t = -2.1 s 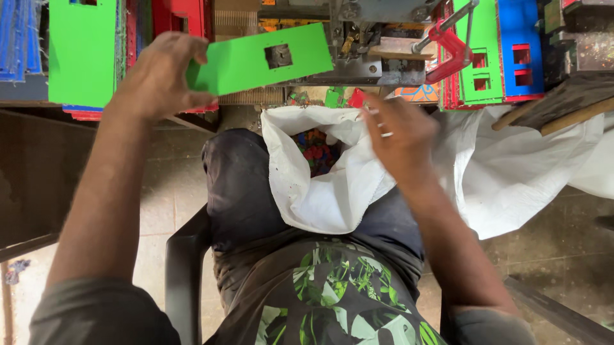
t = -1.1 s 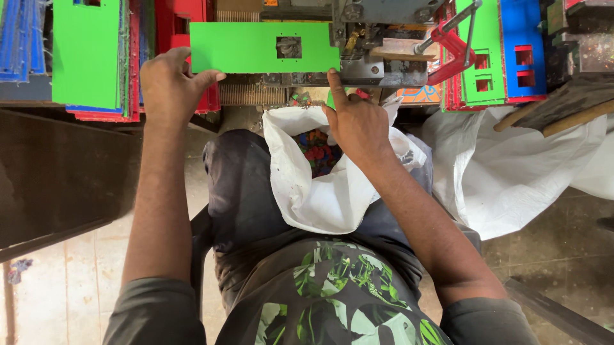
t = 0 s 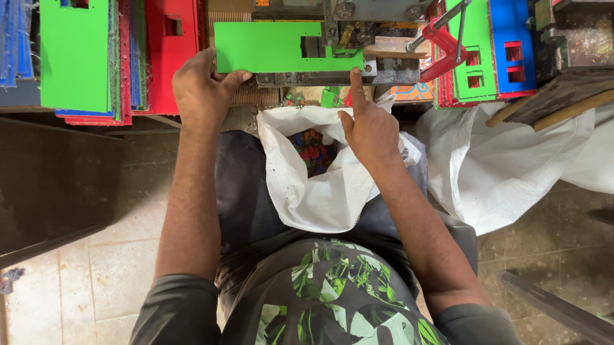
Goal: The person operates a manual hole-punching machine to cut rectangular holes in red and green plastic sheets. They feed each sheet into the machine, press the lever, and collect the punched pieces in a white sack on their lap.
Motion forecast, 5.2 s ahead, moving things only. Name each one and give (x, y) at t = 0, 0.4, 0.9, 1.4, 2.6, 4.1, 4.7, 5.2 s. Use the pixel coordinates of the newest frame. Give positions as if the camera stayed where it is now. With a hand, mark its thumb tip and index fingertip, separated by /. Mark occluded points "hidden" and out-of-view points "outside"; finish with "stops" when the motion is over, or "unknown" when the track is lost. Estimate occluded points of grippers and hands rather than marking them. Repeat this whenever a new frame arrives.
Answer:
green plastic sheet: (288, 47) (287, 45) (288, 46) (288, 47) (280, 108) (473, 39) stops
red plastic sheet: (173, 46) (173, 46) (173, 46) (173, 46) (173, 46) (248, 88) (260, 46) (262, 43)
left hand: (249, 75)/(219, 52) (250, 74)/(220, 53) (249, 74)/(219, 53) (249, 73)/(217, 51) (212, 97)/(218, 111) (200, 142)/(179, 98) (207, 80)/(205, 28) (213, 75)/(182, 60)
right hand: (339, 117)/(360, 68) (340, 116)/(362, 68) (340, 117)/(362, 67) (340, 117)/(361, 68) (339, 152)/(348, 123) (422, 100)/(431, 86) (322, 106)/(322, 70) (324, 110)/(329, 68)

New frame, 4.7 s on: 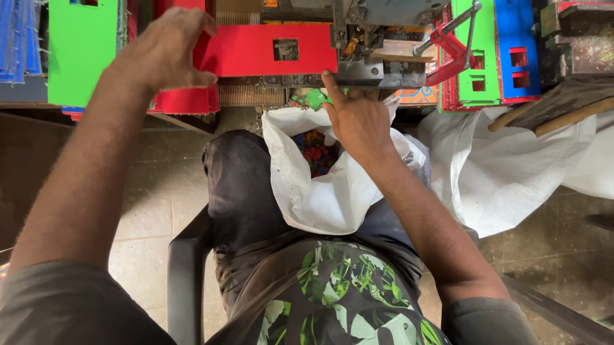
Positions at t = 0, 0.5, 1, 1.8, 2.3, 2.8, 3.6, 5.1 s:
red plastic sheet: (266, 50) (266, 46) (292, 50) (291, 49) (291, 49) (291, 49) (289, 50) (476, 45)
red plastic sheet: (182, 98) (182, 98) (182, 98) (182, 98) (182, 98) (182, 98) (182, 98) (184, 53)
left hand: (210, 82)/(209, 30) (216, 76)/(184, 61) (250, 76)/(219, 56) (250, 76)/(216, 50) (249, 75)/(216, 50) (250, 76)/(218, 50) (226, 58)/(225, 51) (198, 116)/(151, 95)
right hand: (325, 110)/(326, 73) (327, 114)/(333, 72) (346, 114)/(359, 70) (342, 117)/(359, 70) (342, 117)/(359, 70) (341, 118)/(359, 70) (340, 114)/(357, 70) (450, 81)/(490, 82)

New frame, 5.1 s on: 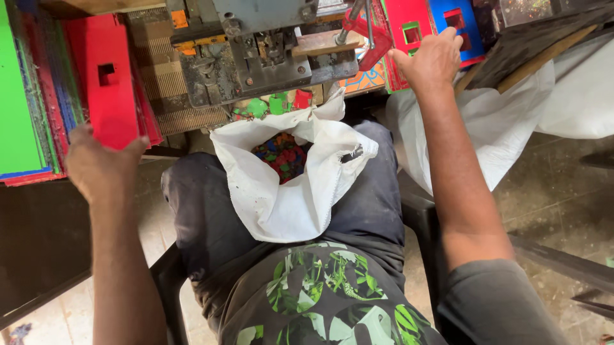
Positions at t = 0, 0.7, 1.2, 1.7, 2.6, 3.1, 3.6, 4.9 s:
red plastic sheet: (408, 13) (393, 20) stops
red plastic sheet: (110, 86) (185, 80) (180, 69) (196, 68) (213, 62) stops
left hand: (145, 144)/(90, 134) (147, 131)/(120, 89) (142, 111)/(124, 58) (160, 106)/(139, 71) (180, 99)/(160, 72) (179, 98)/(159, 73) (179, 98)/(158, 73) (165, 89)/(142, 65)
right hand: (392, 54)/(431, 46) (271, 120)/(265, 94) (265, 114)/(259, 77) (272, 114)/(272, 74) (290, 112)/(294, 67) stops

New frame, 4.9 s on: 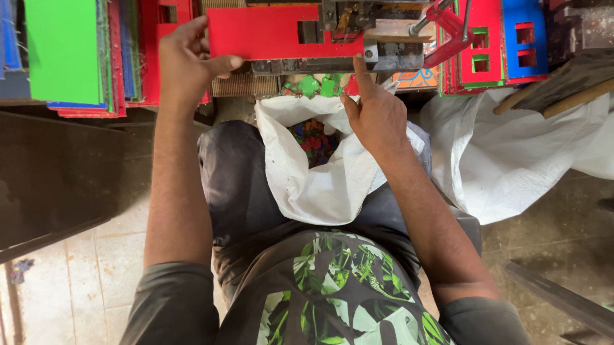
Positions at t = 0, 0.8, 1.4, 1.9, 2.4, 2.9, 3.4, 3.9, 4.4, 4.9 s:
red plastic sheet: (285, 34) (401, 123) (468, 22) (467, 28) (476, 25) (477, 33) stops
red plastic sheet: (153, 34) (153, 34) (178, 30) (181, 35) (206, 53) (250, 60) (281, 37) (293, 37) stops
left hand: (229, 54)/(211, 26) (206, 80)/(168, 79) (196, 97)/(139, 82) (193, 103)/(141, 77) (185, 133)/(141, 95) (196, 104)/(183, 56) (222, 71)/(220, 33) (232, 67)/(224, 45) stops
right hand: (342, 103)/(357, 56) (423, 191)/(448, 136) (442, 63)/(484, 61) (446, 68)/(476, 54) (465, 45)/(494, 29) (318, 103)/(314, 80) (335, 94)/(338, 58) (341, 101)/(349, 54) (335, 103)/(347, 53) (336, 105)/(351, 55)

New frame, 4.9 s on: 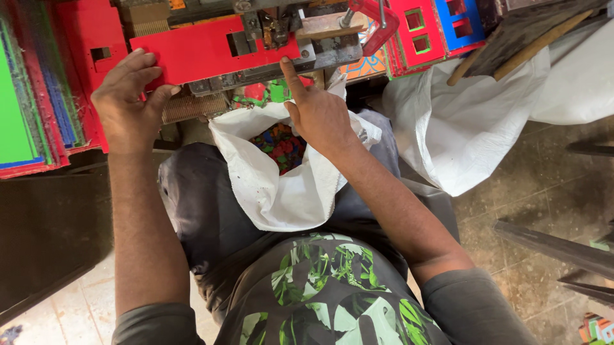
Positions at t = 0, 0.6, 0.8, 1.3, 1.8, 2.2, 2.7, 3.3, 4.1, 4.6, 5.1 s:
red plastic sheet: (214, 51) (206, 52) (207, 52) (207, 65) (296, 147) (444, 56) (444, 9) (440, 4) stops
red plastic sheet: (99, 73) (99, 73) (99, 73) (99, 73) (99, 73) (99, 73) (102, 76) (103, 122) (182, 63) (208, 55) (208, 49)
left hand: (175, 90)/(158, 71) (173, 90)/(143, 64) (171, 85)/(128, 58) (142, 84)/(148, 83) (245, 152)/(250, 144) (222, 118)/(203, 100) (148, 126)/(90, 111) (126, 184)/(61, 157) (154, 101)/(149, 54) (185, 93)/(178, 65) (185, 88)/(172, 70)
right hand: (287, 107)/(286, 56) (283, 106)/(282, 58) (282, 106)/(282, 57) (283, 116)/(277, 76) (345, 193)/(351, 134) (437, 112)/(458, 97) (429, 32)/(444, 32) (409, 67)/(414, 68) (265, 106)/(258, 71) (287, 102)/(284, 61) (285, 99)/(288, 57)

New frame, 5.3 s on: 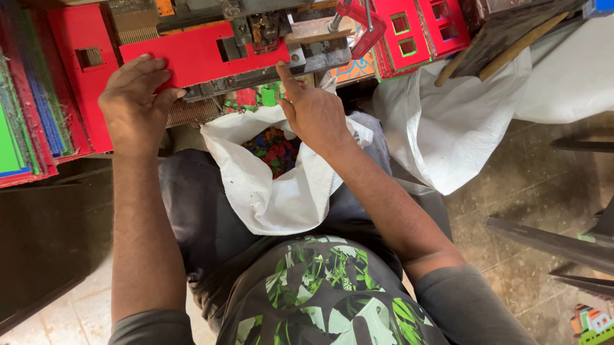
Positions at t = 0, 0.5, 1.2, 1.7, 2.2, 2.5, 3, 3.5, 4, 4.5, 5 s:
red plastic sheet: (205, 56) (204, 57) (198, 55) (200, 58) (194, 82) (245, 148) (434, 44) outside outside stops
red plastic sheet: (90, 77) (90, 77) (90, 77) (90, 77) (90, 77) (90, 77) (95, 75) (101, 105) (181, 67) (174, 63) (189, 57)
left hand: (179, 94)/(165, 74) (179, 93)/(165, 76) (179, 93)/(161, 72) (182, 93)/(117, 58) (135, 100)/(129, 95) (194, 158)/(193, 143) (143, 118)/(89, 112) (120, 165)/(60, 142) (146, 110)/(128, 66) (145, 102)/(101, 58) (162, 97)/(120, 80)
right hand: (280, 102)/(282, 60) (279, 103)/(281, 61) (278, 104)/(277, 61) (277, 100)/(277, 64) (270, 120)/(270, 90) (306, 180)/(296, 129) (422, 112)/(451, 90) (434, 30)/(451, 12) (266, 120)/(255, 83) (261, 113)/(250, 68) (268, 108)/(264, 62)

